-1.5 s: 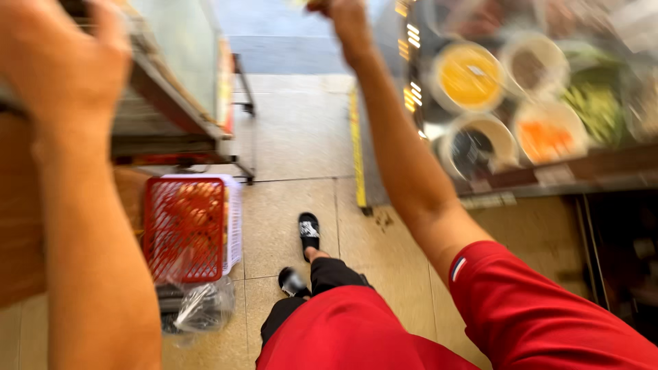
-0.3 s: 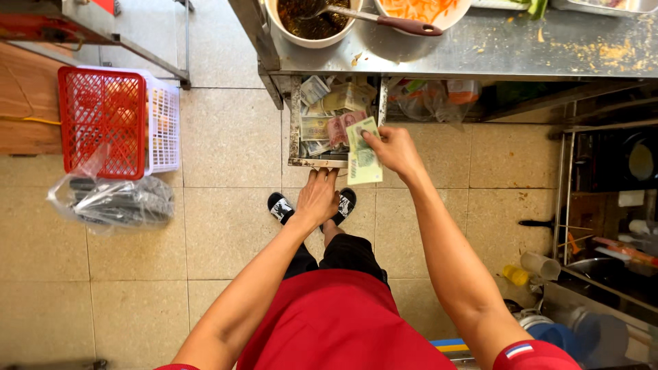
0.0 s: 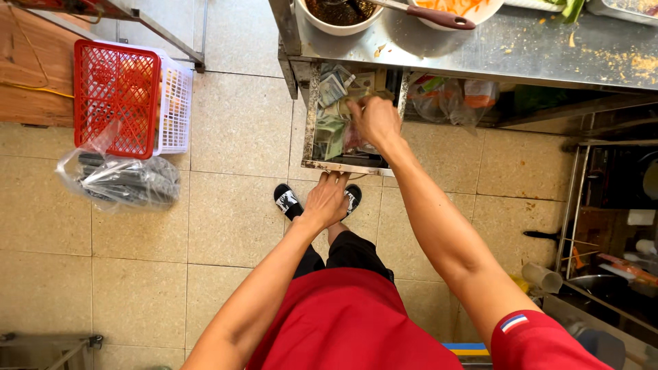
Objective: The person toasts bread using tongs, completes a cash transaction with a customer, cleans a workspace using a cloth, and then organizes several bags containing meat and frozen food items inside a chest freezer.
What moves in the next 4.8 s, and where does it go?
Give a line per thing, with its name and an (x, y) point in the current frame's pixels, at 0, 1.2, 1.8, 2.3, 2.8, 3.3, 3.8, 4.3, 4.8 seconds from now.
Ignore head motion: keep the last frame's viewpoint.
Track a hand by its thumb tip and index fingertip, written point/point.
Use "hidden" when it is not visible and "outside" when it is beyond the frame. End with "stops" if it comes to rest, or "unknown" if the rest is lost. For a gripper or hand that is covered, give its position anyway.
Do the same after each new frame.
bunch of yellowish banknotes: hidden (314, 137) (294, 120) (314, 120) (316, 113) (265, 131) (189, 91) outside outside
left hand: (344, 200)/(346, 170) (314, 127)/(326, 123) (299, 122)/(312, 119) (327, 128)/(328, 121) (319, 122)/(322, 118) (275, 132)/(274, 123) (183, 89)/(191, 78) outside outside
right hand: (350, 106)/(360, 109) (357, 128)/(354, 138) (367, 92)/(371, 97) (369, 89)/(365, 89) (356, 123)/(361, 101) (367, 99)/(365, 88) (209, 84)/(212, 81) outside outside

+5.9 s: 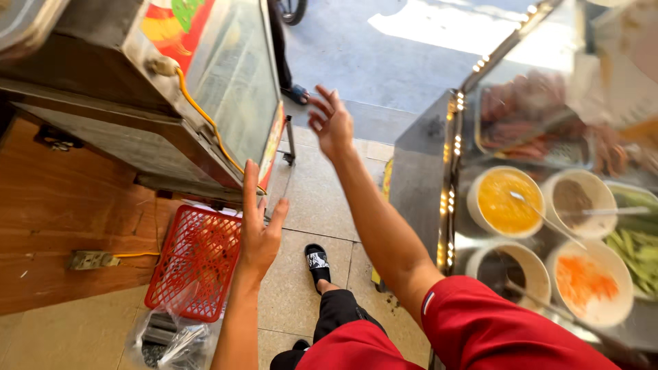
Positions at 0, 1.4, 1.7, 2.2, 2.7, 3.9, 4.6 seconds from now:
metal cash drawer: hidden (511, 339) (506, 331) outside hidden hidden hidden
left hand: (280, 199)/(255, 165) outside outside outside/(529, 366) outside outside outside
right hand: (335, 92)/(318, 87) (505, 330)/(479, 313) (504, 312)/(484, 302) (490, 353)/(463, 339) outside outside outside

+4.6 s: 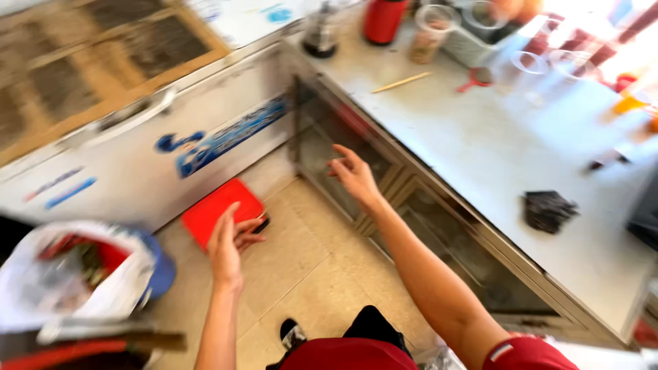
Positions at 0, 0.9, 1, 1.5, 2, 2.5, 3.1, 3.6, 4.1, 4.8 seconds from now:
dark patterned cloth with red stripe: (548, 211) (546, 200) (546, 196) (557, 196) (555, 168) (580, 224) outside outside outside hidden
left hand: (231, 218)/(243, 204) (493, 115)/(485, 99) (512, 101)/(502, 76) (503, 83)/(500, 69) (530, 133)/(532, 137) (553, 183)/(555, 195) outside outside outside unknown
right hand: (337, 163)/(338, 148) (529, 194)/(551, 190) (529, 193)/(551, 189) (544, 190)/(564, 189) (575, 171)/(574, 165) (625, 254)/(614, 226) outside outside unknown

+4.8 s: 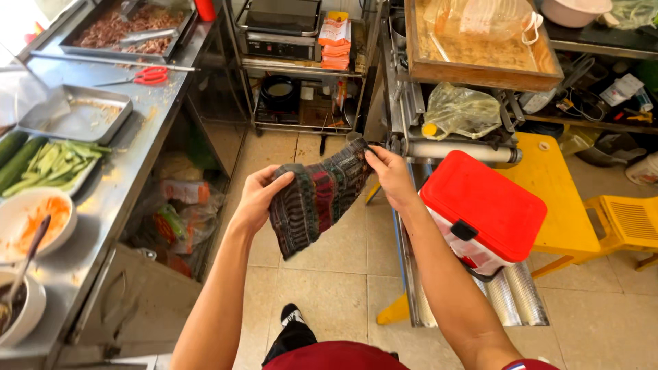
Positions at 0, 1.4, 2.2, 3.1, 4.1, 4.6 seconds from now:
dark patterned cloth with red stripe: (317, 200) outside outside outside outside hidden
left hand: (293, 177)/(297, 174) (276, 23)/(279, 24) outside (269, 4)/outside outside (406, 32)/(421, 25)
right hand: (364, 154)/(357, 145) outside outside (298, 8)/(299, 1) (334, 8)/(338, 10) (407, 64)/(414, 67)

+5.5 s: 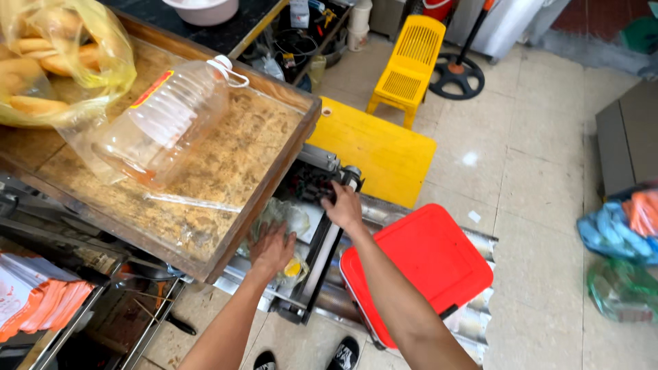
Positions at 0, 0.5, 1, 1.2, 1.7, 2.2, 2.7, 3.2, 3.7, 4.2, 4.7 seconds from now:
dark checkered rag: (314, 185) (368, 187) (507, 326) outside (410, 258) (289, 214) hidden hidden hidden hidden hidden
left hand: (294, 236)/(284, 221) (327, 214)/(324, 201) (494, 312)/(534, 327) outside (413, 239)/(417, 220) (326, 238)/(325, 215) outside outside outside outside outside
right hand: (325, 200)/(331, 184) (408, 162)/(396, 169) (513, 329)/(537, 312) outside (406, 302)/(413, 274) (453, 281)/(456, 260) outside outside outside outside/(650, 286) (622, 284)/(612, 287)

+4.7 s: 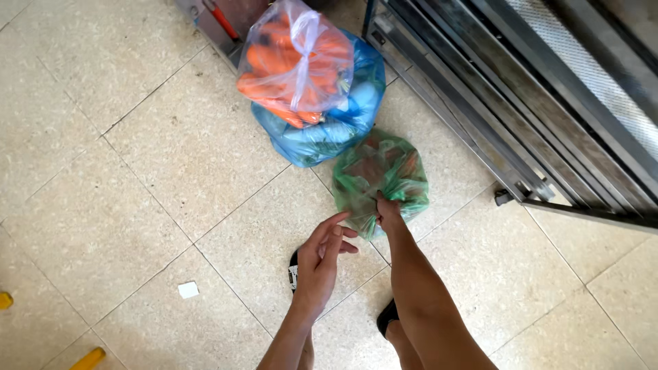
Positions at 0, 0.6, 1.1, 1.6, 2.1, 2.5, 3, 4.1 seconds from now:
green plastic bag of meat: (380, 183) (484, 325) outside hidden hidden hidden hidden hidden
left hand: (340, 231)/(349, 216) outside/(488, 342) outside unknown
right hand: (376, 187)/(374, 198) (540, 336)/(523, 346) unknown

